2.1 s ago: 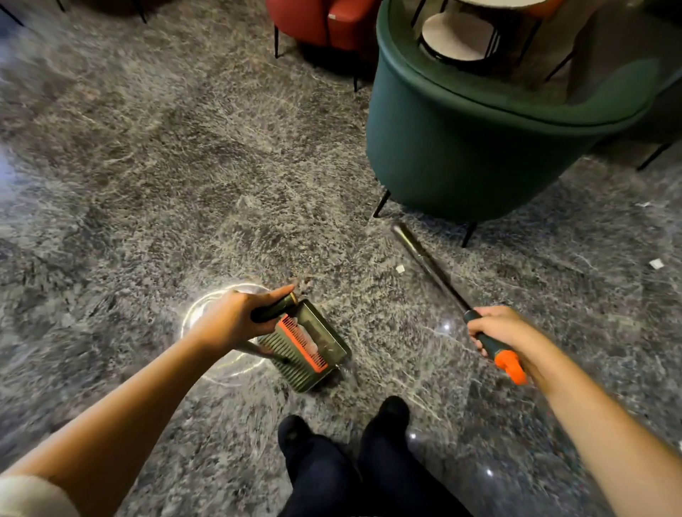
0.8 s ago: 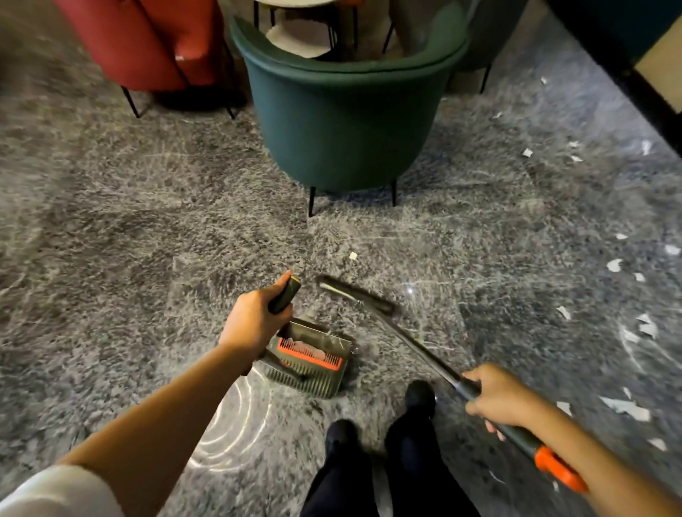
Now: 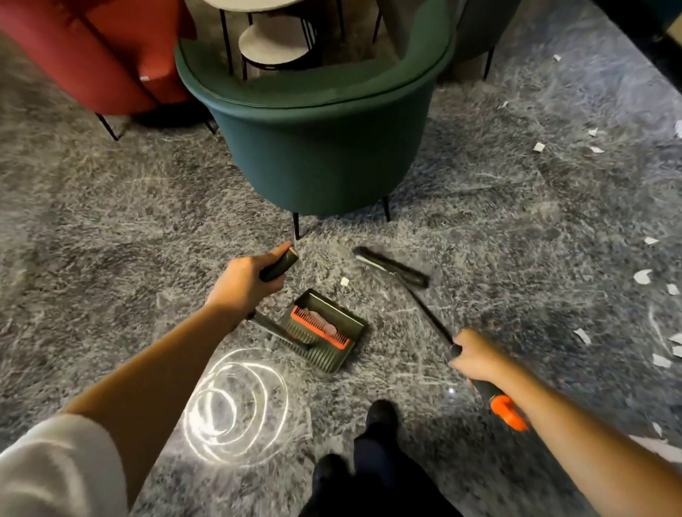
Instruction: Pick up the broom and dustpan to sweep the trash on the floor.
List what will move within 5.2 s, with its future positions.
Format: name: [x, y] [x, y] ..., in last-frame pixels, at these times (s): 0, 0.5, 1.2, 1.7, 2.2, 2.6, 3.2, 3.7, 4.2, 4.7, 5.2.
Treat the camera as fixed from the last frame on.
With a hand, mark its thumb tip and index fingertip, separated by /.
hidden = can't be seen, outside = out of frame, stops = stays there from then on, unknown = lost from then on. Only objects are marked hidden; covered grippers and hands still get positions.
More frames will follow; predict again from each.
broom with orange-tipped handle: [428, 314] [421, 351] [408, 367] [363, 366] [421, 378] [515, 383] outside outside outside outside outside
long-handled dustpan with orange comb: [320, 332] [317, 314] [292, 315] [301, 317] [313, 314] [397, 289] [591, 200] [660, 78] outside outside outside
long white paper scrap: [678, 129] [678, 129] [678, 129] [678, 129] [678, 129] [678, 129] [678, 129] [678, 129] [678, 129] [678, 129] outside
left hand: [281, 278]/[287, 242] [292, 241]/[299, 209] [281, 268]/[296, 245] [287, 274]/[306, 247] [299, 264]/[321, 238] [392, 230]/[414, 199] [583, 115]/[599, 82] [654, 9]/outside outside outside outside
right hand: [457, 363]/[456, 360] [483, 404]/[468, 370] [416, 420]/[420, 419] [381, 428]/[384, 409] [435, 438]/[431, 421] [524, 439]/[518, 425] outside outside outside outside outside

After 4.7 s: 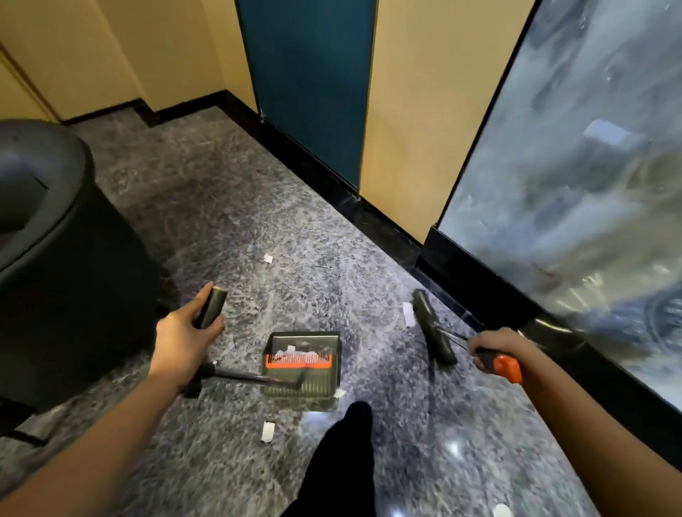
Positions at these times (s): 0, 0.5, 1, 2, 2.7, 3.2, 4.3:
broom with orange-tipped handle: [456, 339] [400, 257] [367, 218] [290, 195] [346, 243] [399, 262] [285, 275]
long-handled dustpan with orange comb: [300, 366] [316, 275] [304, 277] [292, 247] [432, 308] [491, 332] [418, 327]
long white paper scrap: [409, 313] [375, 253] [299, 319] [299, 319] [299, 319] [419, 289] [381, 313]
small white paper scrap: [339, 393] [339, 393] [339, 393] [339, 393] [339, 393] [386, 297] [363, 328]
left hand: [224, 313]/[210, 279] [257, 254]/[238, 229] [244, 274]/[214, 256] [279, 294]/[240, 291] [464, 356]/[443, 376] [514, 370]/[496, 393] [434, 362]/[414, 387]
right hand: [473, 352]/[476, 355] [413, 272]/[417, 268] [389, 219]/[390, 216] [306, 210]/[305, 201] [369, 236]/[365, 234] [402, 261]/[406, 254] [301, 267]/[300, 263]

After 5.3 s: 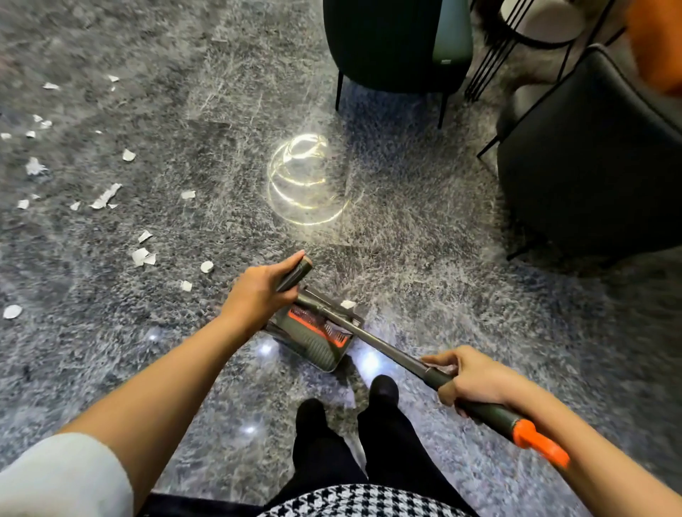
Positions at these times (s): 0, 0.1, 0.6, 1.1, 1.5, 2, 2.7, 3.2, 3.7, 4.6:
broom with orange-tipped handle: [392, 353] [396, 355] [397, 333] [365, 353] [385, 349] [361, 342] [300, 145] outside outside outside
long-handled dustpan with orange comb: [318, 332] [315, 335] [287, 347] [281, 348] [277, 348] [275, 355] [239, 223] outside outside outside
long white paper scrap: hidden hidden [315, 343] [311, 343] [307, 345] [302, 348] [251, 192] hidden hidden hidden
left hand: [295, 289]/[300, 248] [292, 294]/[298, 251] [271, 314]/[278, 272] [264, 307]/[272, 264] [261, 307]/[270, 264] [263, 320]/[271, 272] [161, 185]/[120, 159] outside outside outside
right hand: [446, 399]/[421, 357] [451, 402]/[424, 357] [421, 374]/[416, 364] [407, 399]/[386, 380] [428, 394]/[406, 355] [405, 377]/[387, 371] [342, 168]/[327, 163] outside outside outside

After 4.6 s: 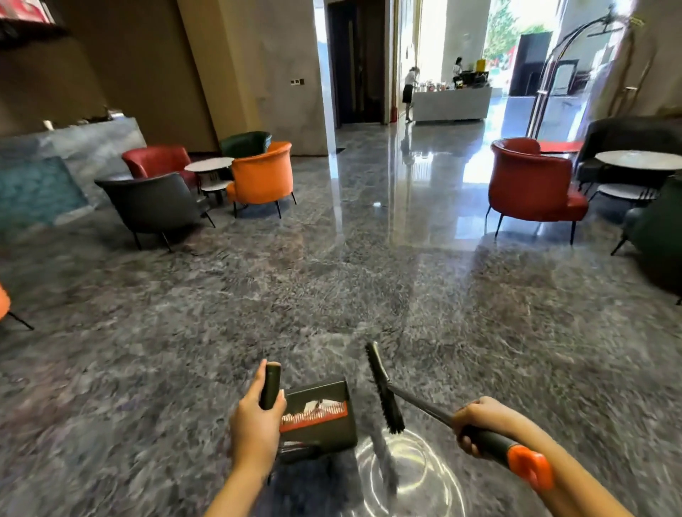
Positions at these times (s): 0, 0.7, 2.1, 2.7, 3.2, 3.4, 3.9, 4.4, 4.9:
broom with orange-tipped handle: [432, 410] [386, 200] [346, 133] [327, 124] [315, 118] [310, 119] [297, 117] [286, 117] [281, 120]
long-handled dustpan with orange comb: [315, 420] [346, 210] [330, 136] [317, 126] [303, 121] [299, 121] [287, 119] [275, 118] [271, 120]
left hand: [283, 391]/[263, 361] [331, 196]/[322, 189] [323, 131]/[319, 128] [311, 123]/[307, 120] [298, 119]/[295, 116] [294, 119]/[291, 116] [281, 116]/[278, 114] [272, 117]/[270, 114] [267, 119]/[266, 117]
right hand: [459, 440]/[458, 436] [392, 202]/[392, 196] [351, 132]/[350, 130] unknown

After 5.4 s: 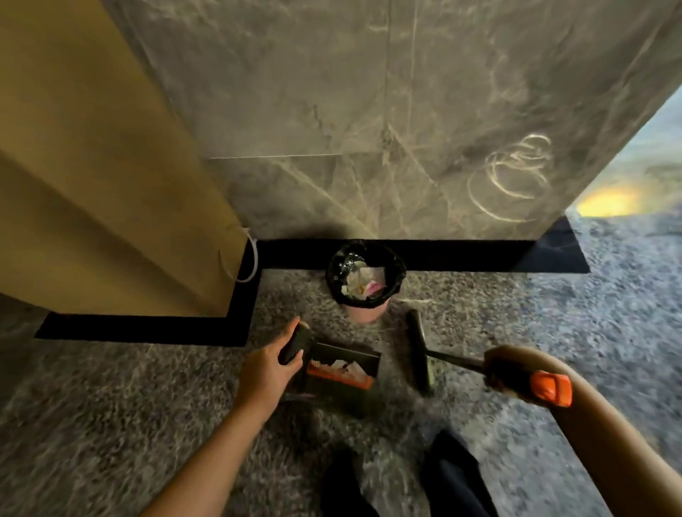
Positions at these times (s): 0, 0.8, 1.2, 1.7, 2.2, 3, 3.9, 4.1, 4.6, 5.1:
broom with orange-tipped handle: [464, 362] [404, 440] [436, 485] [423, 438] [410, 416] [433, 441] [434, 464] [438, 459] [448, 462] [450, 457]
long-handled dustpan with orange comb: [340, 378] [296, 412] [254, 439] [218, 360] [260, 296] [319, 311] [322, 316] [320, 317] [335, 319] [346, 316]
left hand: [301, 354]/[294, 317] [285, 371]/[288, 330] [237, 389]/[239, 342] [219, 354]/[231, 301] [300, 338]/[338, 304] [318, 412]/[374, 427] [310, 406]/[364, 408] [320, 391]/[373, 387] [320, 412]/[375, 417] [320, 409]/[374, 421]
right hand: [484, 372]/[491, 371] [419, 466]/[424, 467] outside outside/[438, 482] outside/[442, 479] outside/[456, 486] outside/[462, 504] outside/[463, 507] outside/[472, 500] outside/[469, 496]

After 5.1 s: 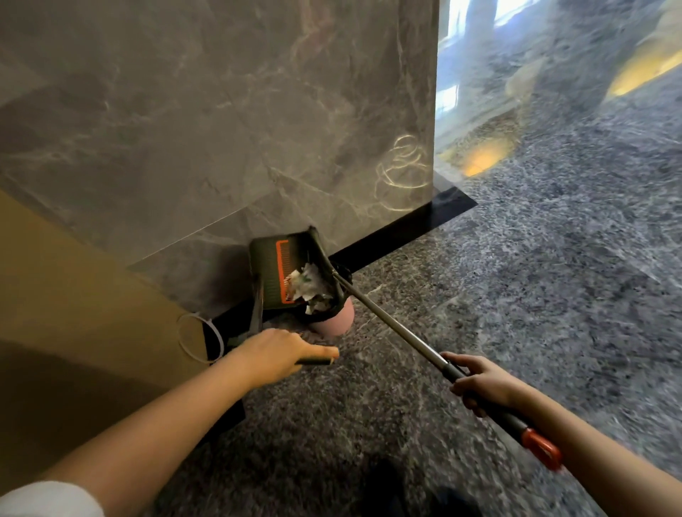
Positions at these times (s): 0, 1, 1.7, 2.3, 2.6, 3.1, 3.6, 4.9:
broom with orange-tipped handle: [410, 337] [416, 331] [413, 339] [410, 339] [405, 334] [398, 321] [438, 299] outside
long-handled dustpan with orange comb: [282, 272] [278, 270] [280, 276] [269, 277] [262, 304] [250, 313] [288, 262] outside
left hand: [300, 347]/[338, 330] [296, 342]/[340, 323] [295, 331]/[342, 319] [285, 325]/[315, 292] [238, 280]/[245, 235] [144, 262]/[125, 219] [225, 170]/[200, 115] outside
right hand: [456, 392]/[437, 355] [469, 396]/[448, 350] [465, 403]/[442, 357] [460, 402]/[438, 356] [455, 394]/[435, 350] [444, 381]/[425, 334] [479, 363]/[469, 315] outside

